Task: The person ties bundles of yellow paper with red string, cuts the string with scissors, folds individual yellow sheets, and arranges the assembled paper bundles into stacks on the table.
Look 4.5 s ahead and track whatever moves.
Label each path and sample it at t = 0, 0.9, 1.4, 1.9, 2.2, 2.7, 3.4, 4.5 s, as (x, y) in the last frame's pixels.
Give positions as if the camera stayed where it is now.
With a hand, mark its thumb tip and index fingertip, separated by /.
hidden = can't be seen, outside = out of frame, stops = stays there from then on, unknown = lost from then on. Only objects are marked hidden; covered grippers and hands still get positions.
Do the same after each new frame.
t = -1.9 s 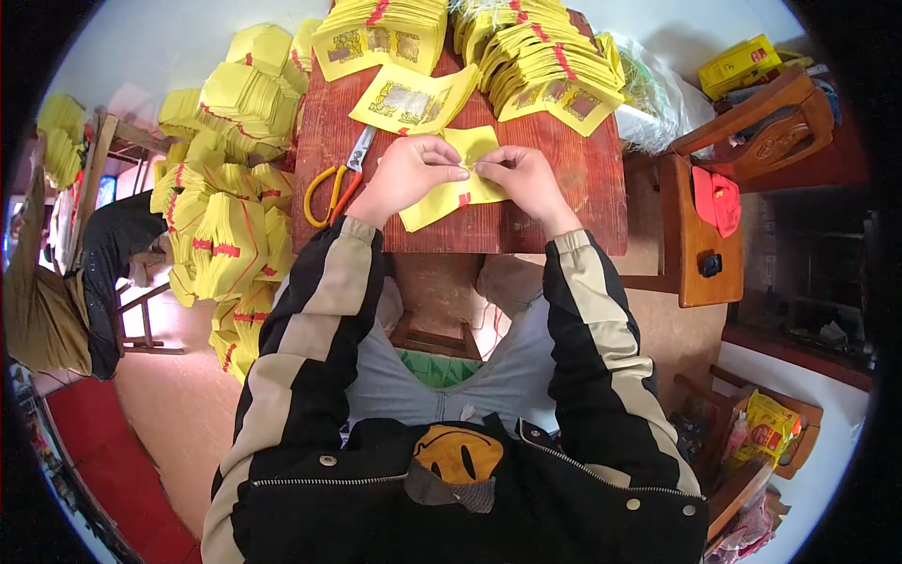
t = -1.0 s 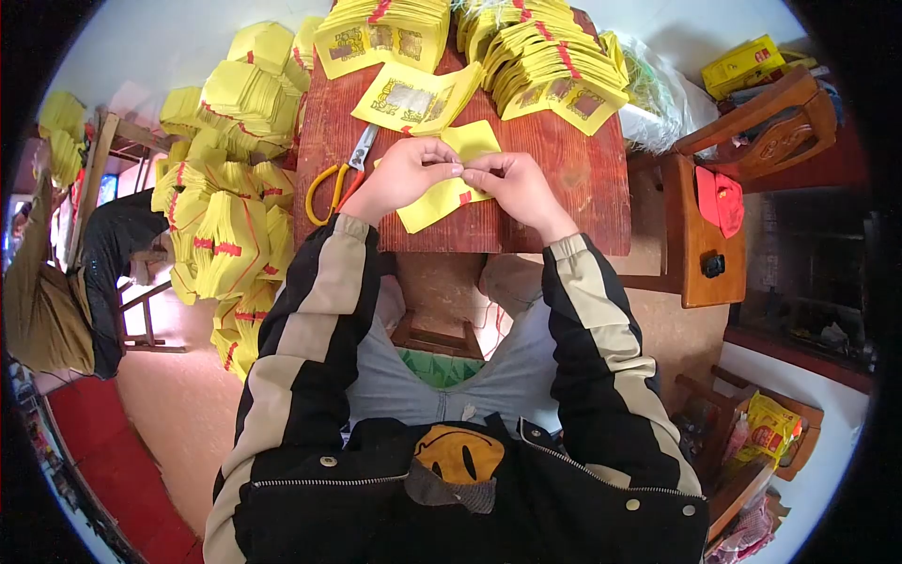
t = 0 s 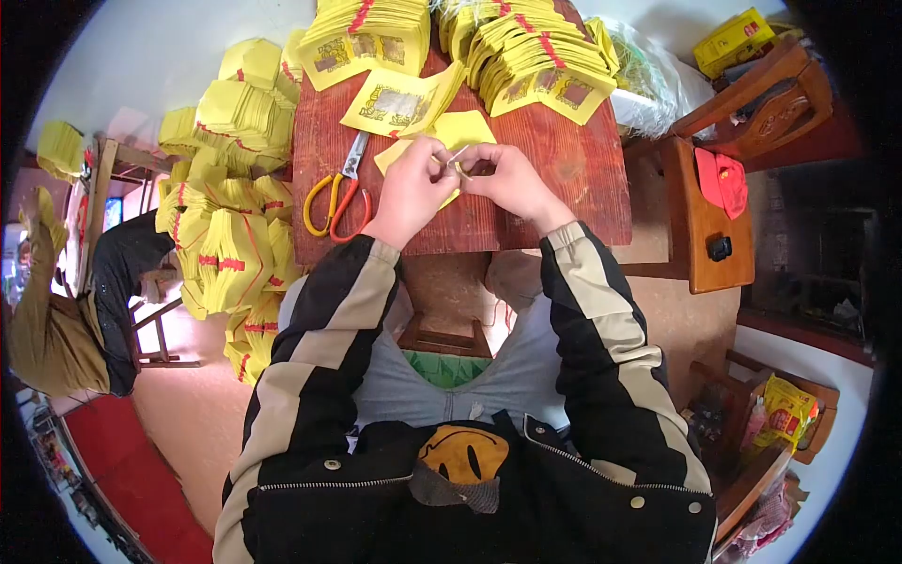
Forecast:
folded yellow joss paper packet: (454, 141) (452, 182) (444, 168) (452, 183) (451, 174) stops
folded yellow joss paper packet: (403, 103) (403, 103) (394, 95) (400, 94) (381, 86) (309, 86) stops
frayed white woven sack piece: (469, 7) (469, 7) (469, 7) (469, 7) (469, 7) outside (477, 79) outside
left hand: (452, 173)/(443, 160) (450, 156)/(443, 132) (412, 156)/(401, 152) (412, 161)/(415, 121) (415, 155)/(426, 133) (383, 104)/(399, 93) (425, 123)/(435, 108) (419, 222)/(414, 226)
right hand: (461, 187)/(457, 171) (464, 159)/(460, 162) (473, 196)/(477, 153) (493, 180)/(477, 186) (500, 3)/outside outside (591, 92)/(565, 79) outside

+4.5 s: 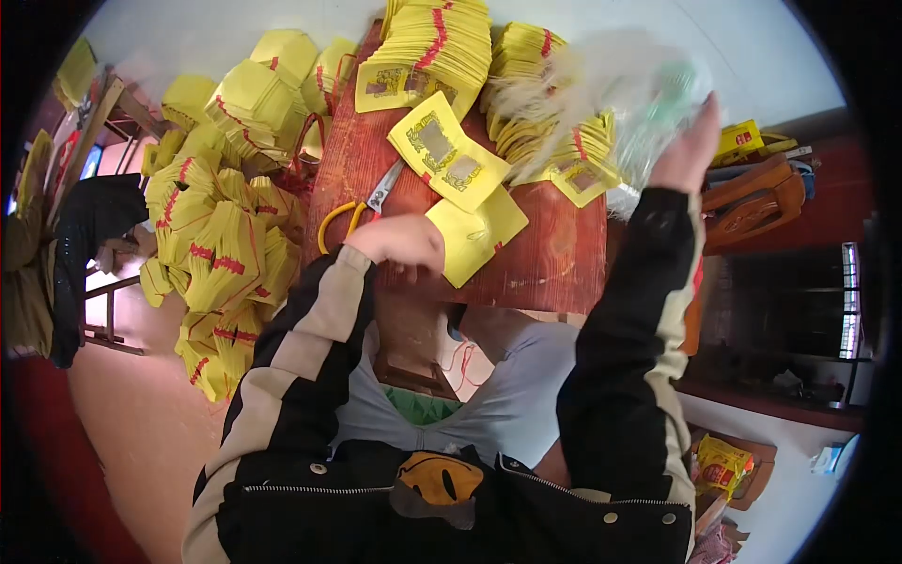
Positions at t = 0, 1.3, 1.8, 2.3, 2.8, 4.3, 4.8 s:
folded yellow joss paper packet: (475, 231) (459, 235) (467, 236) (468, 263) (483, 190) stops
folded yellow joss paper packet: (447, 152) (443, 149) (451, 192) (512, 215) (505, 249) (499, 254) (497, 256)
frayed white woven sack piece: (613, 102) (535, 88) stops
left hand: (439, 271)/(431, 273) (431, 159)/(431, 162) (408, 192)/(406, 172) (465, 258)/(465, 253) (437, 264)/(435, 259) (484, 222)/(482, 219) (483, 229)/(489, 223)
right hand: (706, 92)/(688, 68) (494, 207)/(498, 227) (513, 189)/(507, 208) (545, 203)/(532, 204) (535, 233)/(534, 249) (499, 227)/(496, 218) (496, 214)/(490, 209)

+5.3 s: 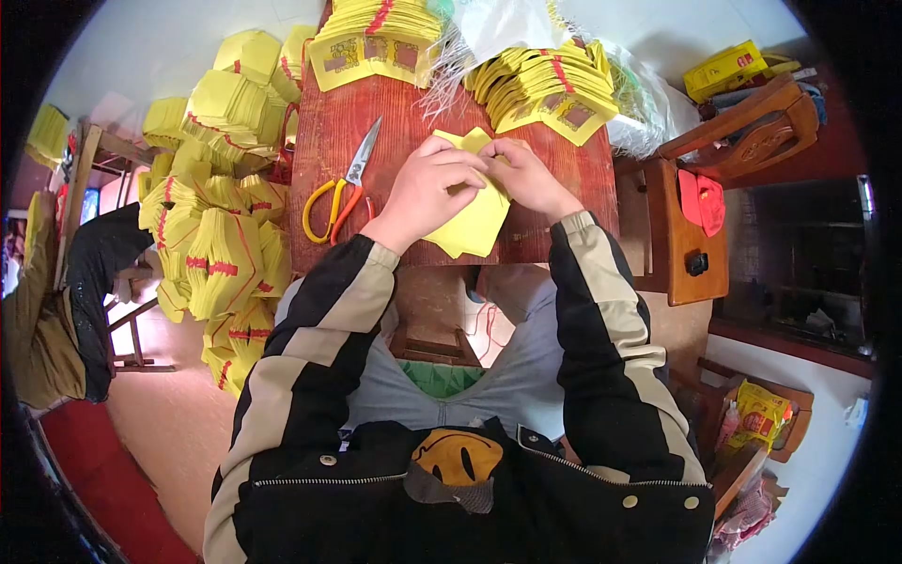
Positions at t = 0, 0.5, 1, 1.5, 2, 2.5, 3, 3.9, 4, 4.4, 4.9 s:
folded yellow joss paper packet: (465, 141) (462, 140) (468, 144) (472, 145) (474, 143) (477, 152) (478, 143) (478, 143) (479, 143) (475, 147) (496, 169)
folded yellow joss paper packet: (469, 214) (463, 213) (465, 217) (464, 219) (464, 211) (462, 212) (462, 213) (459, 213) (460, 213) (459, 208) (440, 177)
thin white tying strand: (479, 159) (467, 165) (471, 183) (466, 167) (472, 159) (479, 160) (470, 161) (465, 162) (466, 162) (472, 165) hidden
left hand: (474, 186)/(476, 180) (469, 179)/(461, 170) (467, 181)/(459, 179) (460, 167)/(454, 151) (466, 162)/(460, 142) (463, 168)/(459, 147) (465, 164)/(462, 143) (456, 156)/(447, 136) (460, 159)/(453, 139) (444, 158)/(443, 143) (424, 132)/(431, 137)
right hand: (483, 159)/(484, 161) (475, 169)/(466, 172) (483, 199)/(475, 183) (474, 197)/(473, 171) (480, 165)/(473, 166) (490, 159)/(486, 158) (476, 170)/(476, 166) (471, 163)/(464, 168) (472, 162)/(466, 167) (491, 173)/(498, 176) (513, 185)/(508, 211)

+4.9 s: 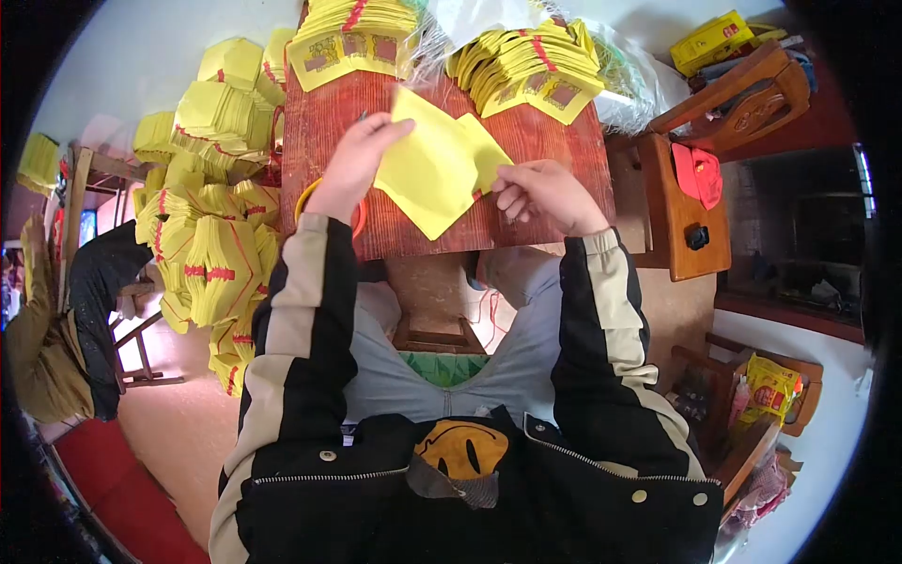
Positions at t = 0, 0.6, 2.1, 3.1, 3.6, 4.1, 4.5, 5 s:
folded yellow joss paper packet: (482, 152) (434, 209) (443, 207) (443, 207) (471, 162) (477, 183) (472, 188) hidden
folded yellow joss paper packet: (427, 165) (403, 128) (438, 159) (425, 133) (479, 127) (478, 160) (472, 170) hidden
stack of red-banded yellow paper packets: (533, 68) (533, 68) (523, 66) (512, 84) (494, 99) (493, 109) (475, 135) (484, 145)
left hand: (406, 121)/(415, 126) (344, 132)/(375, 101) (397, 120)/(424, 115) (429, 154)/(433, 135) (499, 222)/(499, 218) (452, 155)/(469, 153) (445, 160)/(461, 153) (498, 174)/(495, 165)
right hand: (501, 167)/(498, 194) (450, 169)/(434, 139) (554, 70)/(564, 34) (546, 87)/(550, 76) (529, 129)/(536, 117) (519, 132)/(531, 95) (509, 158)/(520, 108) (516, 77)/(487, 89)

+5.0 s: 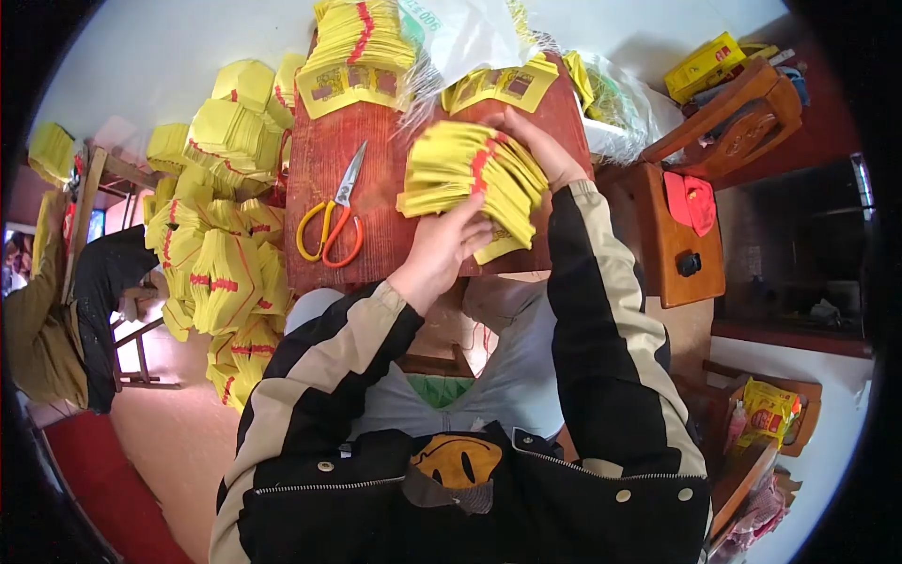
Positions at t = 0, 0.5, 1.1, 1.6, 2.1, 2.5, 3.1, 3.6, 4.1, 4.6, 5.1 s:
stack of red-banded yellow paper packets: (472, 176) (444, 189) (442, 201) (445, 196) (433, 167) (434, 190) (431, 191) (441, 197) (434, 191) (419, 191) (425, 196)
left hand: (483, 204)/(482, 195) (458, 216)/(443, 205) (420, 207)/(405, 165) (435, 236)/(402, 186) (365, 165)/(390, 152) (344, 146)/(380, 143) (452, 228)/(444, 213) (427, 210)/(418, 209) (416, 194)/(398, 186) (404, 181)/(398, 172) (416, 183)/(399, 163)
right hand: (503, 112)/(477, 123) (446, 140)/(432, 143) (459, 127)/(436, 137) (511, 176)/(468, 166) (501, 151)/(455, 143) (496, 126)/(462, 133) (401, 130)/(397, 137) (474, 141)/(454, 146) (468, 134)/(447, 142) (436, 171)/(447, 148) (447, 169)/(447, 143)

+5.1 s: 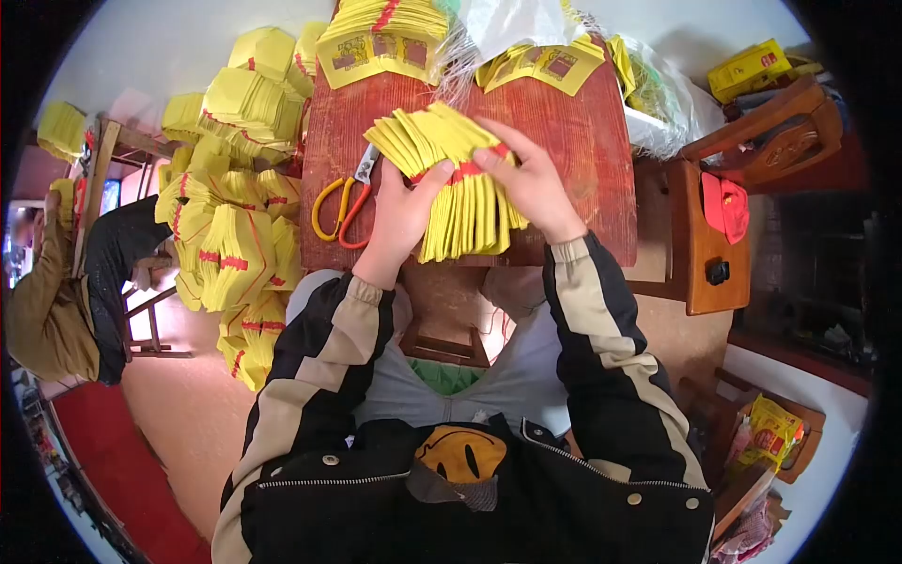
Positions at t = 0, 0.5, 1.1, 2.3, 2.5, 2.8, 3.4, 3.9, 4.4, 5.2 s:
frayed white woven sack piece: (510, 24) (510, 24) (510, 24) outside outside hidden (659, 65) (651, 62) stops
stack of red-banded yellow paper packets: (454, 179) (451, 173) (436, 170) (424, 152) (422, 155) (431, 157) (440, 158) stops
left hand: (445, 164)/(427, 141) (439, 157)/(428, 135) (467, 186)/(437, 143) (427, 168)/(409, 135) (427, 167)/(410, 131) (432, 169)/(418, 135) (433, 167)/(418, 136) (440, 172)/(419, 141) stops
right hand: (479, 152)/(481, 123) (499, 130)/(482, 137) (492, 134)/(481, 115) outside outside unknown

